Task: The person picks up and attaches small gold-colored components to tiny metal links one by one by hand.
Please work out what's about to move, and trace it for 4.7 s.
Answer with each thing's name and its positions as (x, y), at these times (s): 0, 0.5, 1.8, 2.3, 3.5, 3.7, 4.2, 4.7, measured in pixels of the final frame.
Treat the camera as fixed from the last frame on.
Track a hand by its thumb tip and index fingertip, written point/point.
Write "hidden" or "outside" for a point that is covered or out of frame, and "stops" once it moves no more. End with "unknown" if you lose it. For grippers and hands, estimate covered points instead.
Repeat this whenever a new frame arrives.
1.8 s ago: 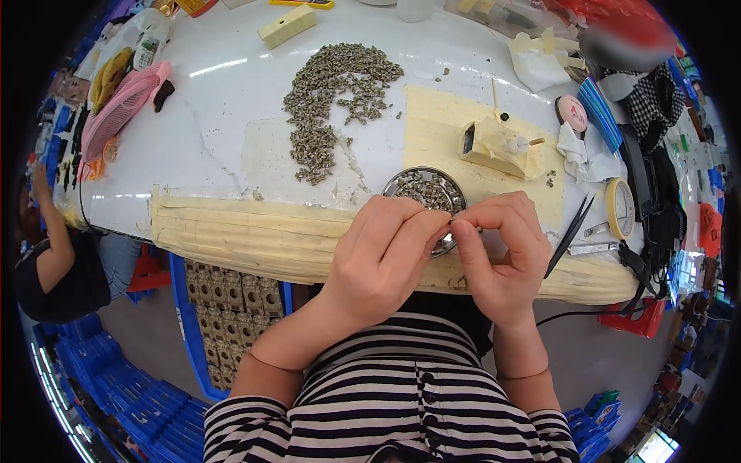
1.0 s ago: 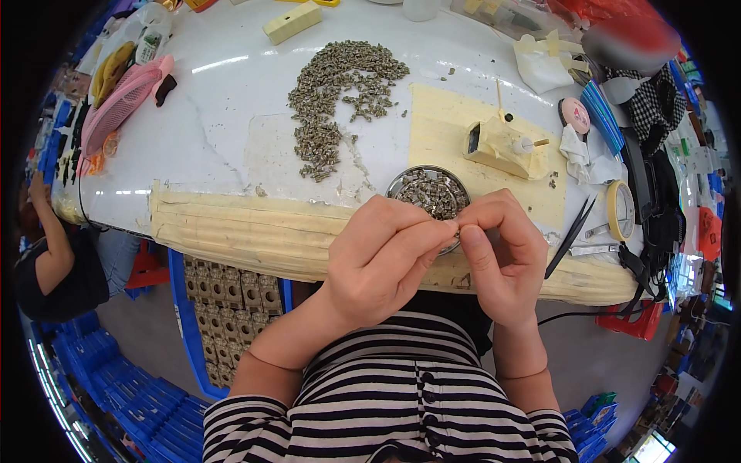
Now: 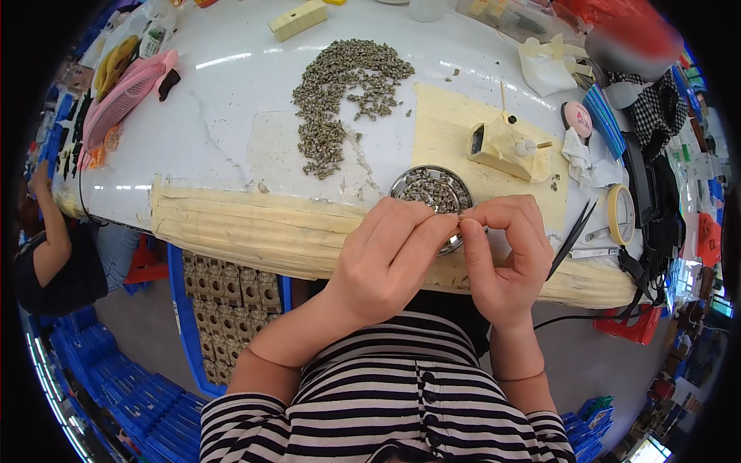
right hand: (459, 224)/(469, 223) (458, 227)/(463, 227) (449, 238)/(458, 224) (455, 232)/(469, 229) (454, 234)/(464, 222) (453, 235)/(463, 224) (453, 233)/(465, 221) (456, 230)/(460, 218)

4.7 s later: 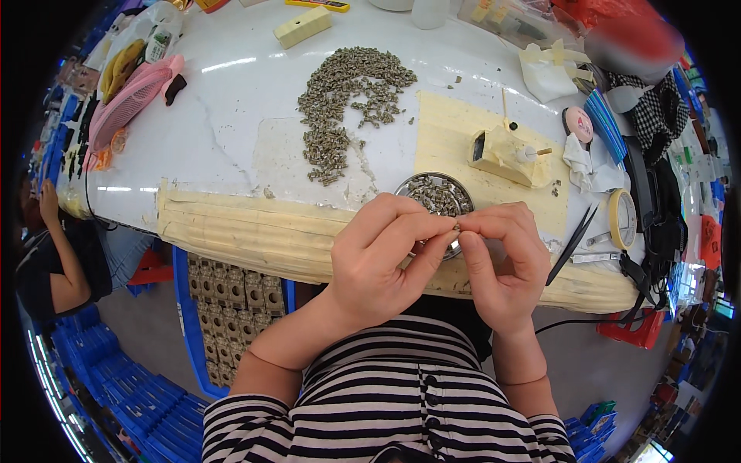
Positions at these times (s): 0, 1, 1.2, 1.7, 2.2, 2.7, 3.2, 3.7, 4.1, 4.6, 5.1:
tiny metal link: hidden hidden hidden hidden (380, 150) (443, 213) (456, 212) (458, 208) (455, 207) (453, 207) (458, 216)
left hand: (441, 228)/(445, 220) (358, 114)/(353, 106) (363, 117)/(357, 109) (360, 123)/(354, 113) (374, 164)/(363, 150) (430, 214)/(404, 197) (443, 222)/(449, 205) (433, 221)/(443, 204) (438, 218)/(442, 204) (441, 221)/(447, 204) (443, 229)/(451, 210)
right hand: (458, 236)/(462, 224) (463, 232)/(467, 225) (468, 232)/(467, 225) (460, 232)/(464, 227) (460, 235)/(465, 226) (448, 223)/(455, 214) (461, 220)/(470, 210) (459, 219)/(468, 203) (456, 221)/(462, 202) (458, 224)/(460, 202) (461, 224)/(467, 211)

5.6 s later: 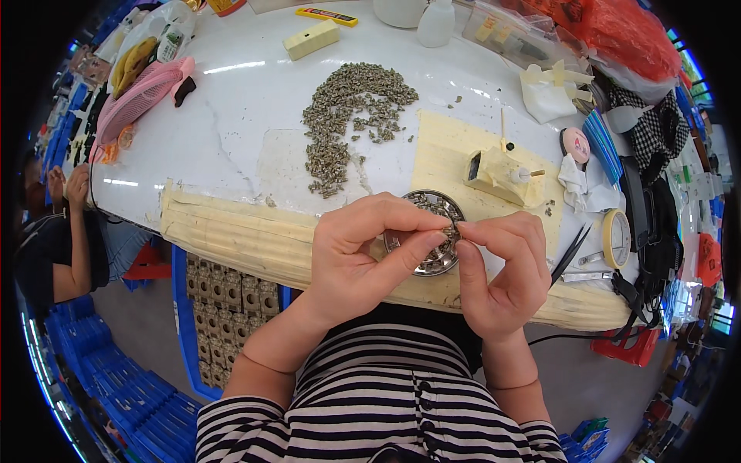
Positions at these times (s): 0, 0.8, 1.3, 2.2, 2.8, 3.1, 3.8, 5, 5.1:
needle applicator with small wooden handle: (536, 174) (536, 174) (536, 174) (499, 230) (489, 232) (488, 233) (511, 230) (536, 172) (536, 172)
tiny metal link: (450, 230) (451, 233) (442, 229) (441, 230) (443, 232) (443, 232) (443, 231) (456, 240) (457, 244)
right hand: (451, 241)/(462, 228) (452, 241)/(463, 231) (545, 196)/(554, 181) (510, 232)/(505, 216) (499, 231)/(497, 219) (498, 232)/(497, 219) (532, 228)/(526, 216) (450, 247)/(451, 241) (453, 248)/(451, 244)

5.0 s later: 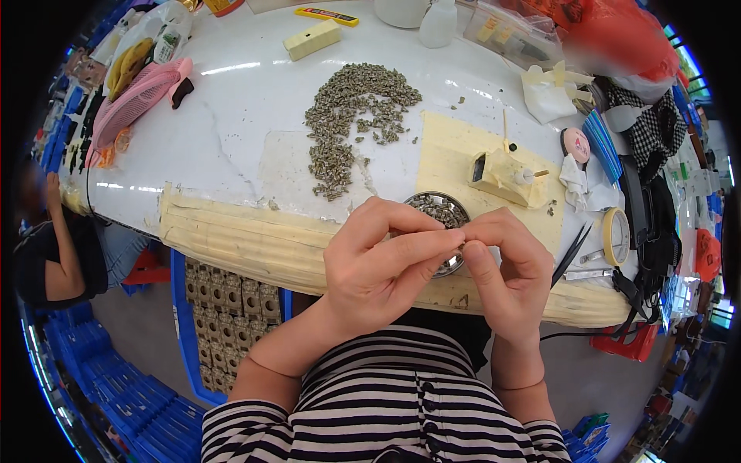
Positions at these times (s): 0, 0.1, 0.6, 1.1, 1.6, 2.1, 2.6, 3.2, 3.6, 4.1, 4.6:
tiny metal link: (463, 242) (465, 246) (458, 237) (460, 246) (456, 239) (456, 240) (447, 237) (452, 239) (453, 236) (457, 245) (462, 246)
right hand: (458, 248)/(458, 242) (460, 249)/(458, 246) (465, 246)/(470, 231) (453, 253)/(454, 247) (467, 251)/(472, 238) (467, 250)/(468, 239) (555, 178)/(563, 167) (447, 248)/(452, 242) (453, 244)/(464, 232) (454, 249)/(458, 243) (464, 247)/(472, 245)

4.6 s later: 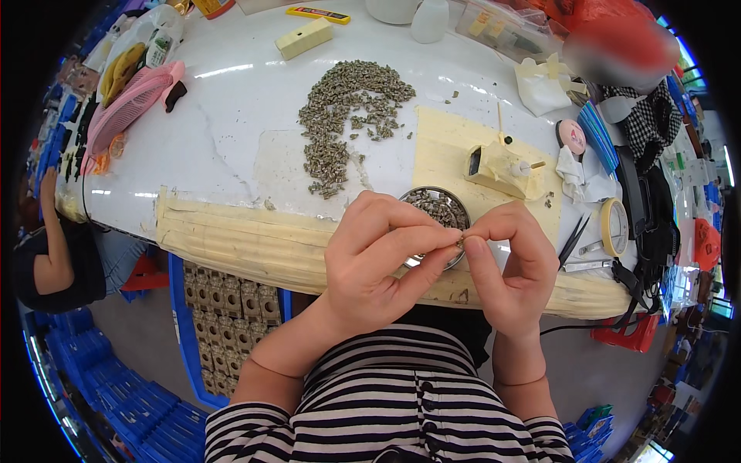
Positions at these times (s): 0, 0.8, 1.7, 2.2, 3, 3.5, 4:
left hand: (445, 250)/(451, 235) (441, 245)/(445, 232) (437, 247)/(449, 232) (436, 238)/(443, 224) (440, 242)/(443, 230) (438, 238)/(444, 225) (431, 245)/(437, 234)
right hand: (462, 241)/(470, 239) (456, 238)/(453, 236) (448, 248)/(449, 233) (451, 244)/(463, 232) (453, 232)/(463, 233) (453, 230)/(463, 233) (463, 231)/(468, 229)

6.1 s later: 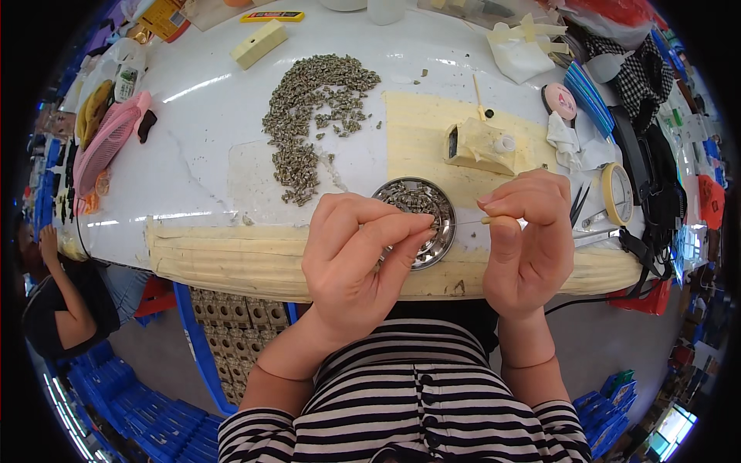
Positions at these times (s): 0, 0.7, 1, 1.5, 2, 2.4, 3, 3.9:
needle applicator with small wooden handle: (485, 220) (482, 218) (488, 218) (550, 142) (523, 145) stops
tiny metal link: (434, 223) (434, 224) (434, 225) (432, 224) (434, 227) (431, 221) (442, 230) (444, 236)
left hand: (415, 231)/(419, 218) (418, 231)/(421, 218) (416, 232)/(419, 219) (416, 233)/(416, 220) (418, 236)/(420, 221) (417, 228)/(418, 215) (419, 245)/(433, 224) (422, 247)/(433, 228)
right hand: (474, 212)/(491, 208) (470, 210)/(488, 206) (481, 208)/(493, 205) (553, 138)/(563, 142) (437, 232)/(444, 223) (439, 238)/(442, 221) (433, 239)/(440, 230) (435, 243)/(440, 227)

